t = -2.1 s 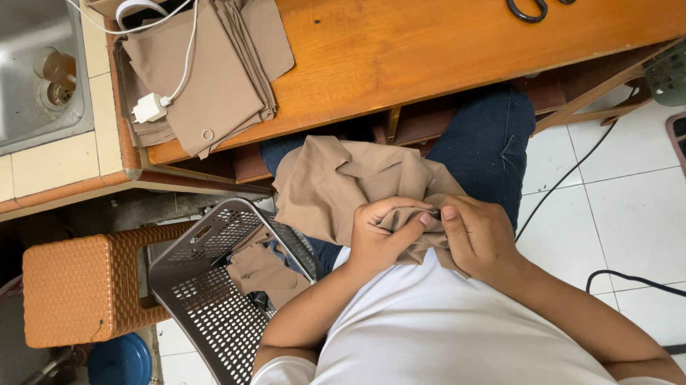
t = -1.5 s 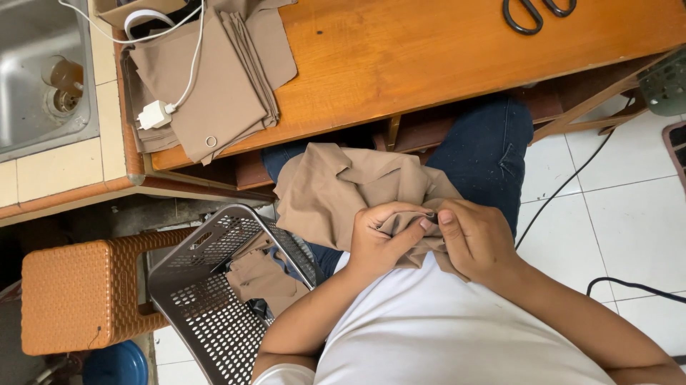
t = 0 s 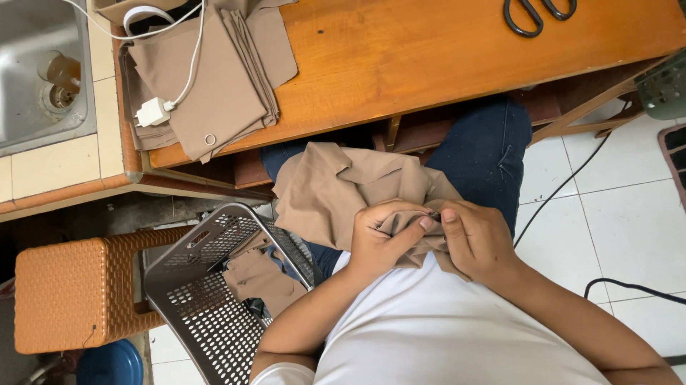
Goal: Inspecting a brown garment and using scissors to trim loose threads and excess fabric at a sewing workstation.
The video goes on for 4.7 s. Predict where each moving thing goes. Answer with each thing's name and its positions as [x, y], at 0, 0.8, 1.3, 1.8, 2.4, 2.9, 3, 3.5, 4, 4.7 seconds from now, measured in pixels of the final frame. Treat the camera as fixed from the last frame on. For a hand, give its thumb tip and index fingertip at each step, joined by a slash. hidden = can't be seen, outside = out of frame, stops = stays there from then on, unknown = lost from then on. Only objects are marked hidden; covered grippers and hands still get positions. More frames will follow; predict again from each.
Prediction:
brown garment: [368, 199] [382, 204] [373, 206] [369, 200] stops
small black thread snips: [436, 216] [486, 248] [480, 250] [476, 246] [506, 215] [464, 229] [466, 227] [463, 226] [470, 218] [434, 224]
left hand: [433, 219]/[433, 213] [405, 235]/[392, 213] [383, 204]/[361, 215] [411, 259]/[390, 233] [423, 236]/[386, 228] [420, 237]/[398, 229] [418, 238]/[396, 230] [431, 250]/[410, 233] [449, 263]/[421, 239] [419, 245]/[412, 235]
right hand: [450, 203]/[447, 239] [452, 248]/[452, 248] [448, 250]/[446, 249] [434, 252]/[440, 233] [477, 210]/[473, 184] [427, 233]/[425, 221] [432, 226]/[432, 220] [431, 228]/[423, 214] [436, 219]/[433, 212] [444, 216]/[420, 232]

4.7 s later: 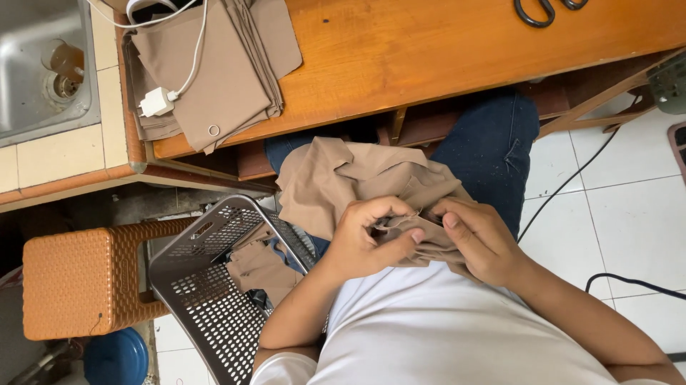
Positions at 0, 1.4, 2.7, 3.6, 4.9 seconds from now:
small black thread snips: [439, 218] [425, 240] [434, 232] [428, 235] [456, 218]
left hand: [424, 239]/[417, 229] [427, 254]/[424, 244] [424, 242]/[425, 235] [424, 246]/[422, 237] [421, 212]/[426, 211]
right hand: [449, 210]/[425, 226] [434, 238]/[423, 230] [445, 221]/[432, 233] [438, 225]/[442, 245] [424, 226]/[431, 212]

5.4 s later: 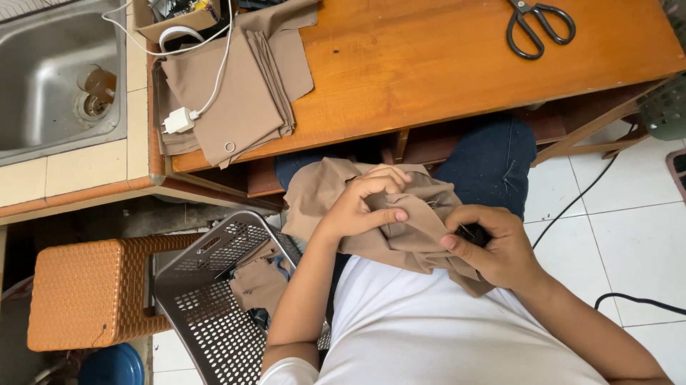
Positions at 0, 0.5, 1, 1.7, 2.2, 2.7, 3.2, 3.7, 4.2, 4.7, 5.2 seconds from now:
small black thread snips: [472, 233] [493, 247] [482, 243] [470, 219] [480, 234] [489, 229] [458, 231] [450, 245] [448, 242] stops
left hand: [412, 217]/[398, 206] [414, 218]/[410, 203] [394, 227]/[387, 248] [440, 242]/[403, 236] [435, 223]/[396, 248] [422, 224]/[434, 219] [446, 253]/[437, 239] [444, 249]/[436, 241] [446, 247]/[440, 238] stops
right hand: [445, 239]/[446, 233] [457, 250]/[457, 240] [443, 248]/[439, 239] [485, 205]/[457, 223] [437, 236]/[473, 241] [461, 244]/[478, 237] [473, 219]/[461, 237] [462, 219]/[483, 255] [460, 210]/[475, 260] stops

